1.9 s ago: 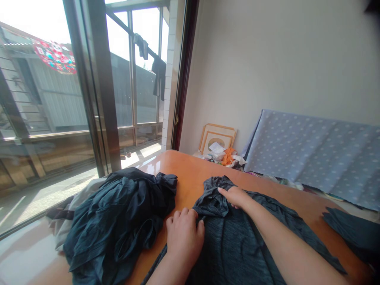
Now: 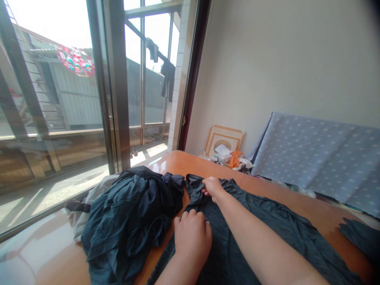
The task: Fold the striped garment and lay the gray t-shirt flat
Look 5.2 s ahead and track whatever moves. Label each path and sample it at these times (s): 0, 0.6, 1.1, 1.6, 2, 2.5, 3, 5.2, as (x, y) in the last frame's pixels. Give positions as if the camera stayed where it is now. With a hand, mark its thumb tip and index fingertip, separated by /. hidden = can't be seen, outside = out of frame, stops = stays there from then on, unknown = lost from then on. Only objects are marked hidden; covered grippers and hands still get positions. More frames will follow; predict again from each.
dark gray heathered t-shirt: (239, 247) (238, 246) (235, 249) (239, 238) (233, 235) (233, 239) (237, 249) (272, 265)
left hand: (205, 221)/(204, 227) (203, 220)/(202, 226) (204, 222)/(202, 226) (206, 222)/(201, 224) (206, 223)/(201, 224) (207, 224)/(201, 223) (207, 224)/(200, 219) (166, 186)/(169, 189)
right hand: (199, 181)/(201, 185) (197, 194)/(197, 192) (182, 182)/(181, 179) unknown

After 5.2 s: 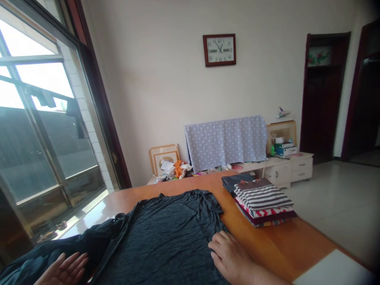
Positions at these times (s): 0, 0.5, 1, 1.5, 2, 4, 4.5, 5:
dark gray heathered t-shirt: (163, 245) (165, 252) (161, 222) (163, 217) (169, 213) (165, 215) (171, 213) (175, 210)
left hand: (69, 250)/(81, 250) (134, 223)/(133, 227) (217, 211)/(214, 203) (200, 179)/(202, 183) (216, 176)/(220, 180) (202, 187)/(202, 186) (213, 189)/(212, 189) (217, 193)/(216, 193)
right hand: (216, 254)/(211, 255) (216, 254)/(209, 253) (216, 254)/(209, 243) (215, 258)/(212, 248) (212, 256)/(214, 249) unknown

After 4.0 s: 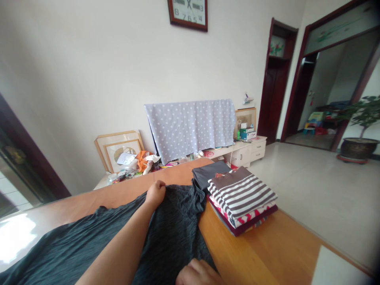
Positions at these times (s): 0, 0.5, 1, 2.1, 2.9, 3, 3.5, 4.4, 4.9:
dark gray heathered t-shirt: (98, 249) (107, 246) (110, 244) outside outside outside outside outside outside
left hand: (164, 189)/(166, 186) (179, 190)/(178, 189) (183, 195)/(183, 194) outside outside unknown

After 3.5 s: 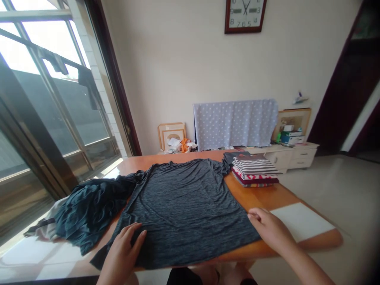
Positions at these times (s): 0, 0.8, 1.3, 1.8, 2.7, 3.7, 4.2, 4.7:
left hand: (144, 233)/(142, 225) (100, 265)/(104, 254) (94, 261)/(94, 262) unknown
right hand: (251, 215)/(249, 216) (255, 222)/(256, 221) (235, 226)/(236, 229) (236, 227)/(235, 229) (229, 243)/(230, 248) (247, 236)/(247, 239) (248, 238)/(249, 242) (253, 243)/(251, 244)

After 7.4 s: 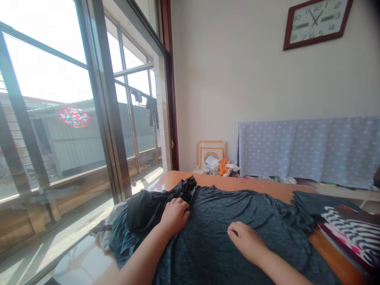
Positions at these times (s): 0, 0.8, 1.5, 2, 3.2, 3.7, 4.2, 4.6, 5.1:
black garment: (156, 206) (169, 202) (150, 204) stops
left hand: (189, 213)/(190, 210) (182, 197)/(184, 189) (172, 189)/(171, 189) (193, 191)/(190, 187) (200, 186)/(200, 186) (204, 181)/(202, 179) (210, 183)/(208, 182) (215, 186)/(210, 181) (209, 204)/(207, 201)
right hand: (232, 232)/(231, 238) (221, 213)/(219, 217) stops

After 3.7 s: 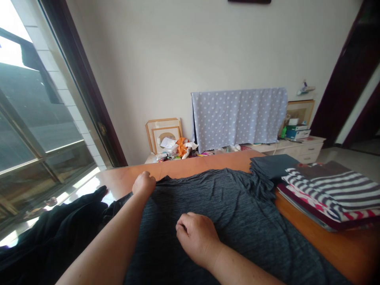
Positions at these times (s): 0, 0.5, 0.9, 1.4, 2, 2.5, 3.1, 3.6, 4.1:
dark gray heathered t-shirt: (205, 241) (208, 241) (207, 241) (199, 271) (199, 271) (204, 282) outside outside outside
left hand: (153, 178)/(150, 175) (163, 178)/(161, 176) (170, 181)/(163, 175) (159, 223)/(158, 215) (185, 282)/(168, 249) (184, 281)/(166, 249) outside/(160, 252) unknown
right hand: (182, 226)/(180, 232) (181, 225)/(179, 230) (182, 226)/(180, 229) (181, 228)/(179, 233) (218, 187)/(215, 190) (250, 178)/(247, 180) outside/(371, 256) unknown

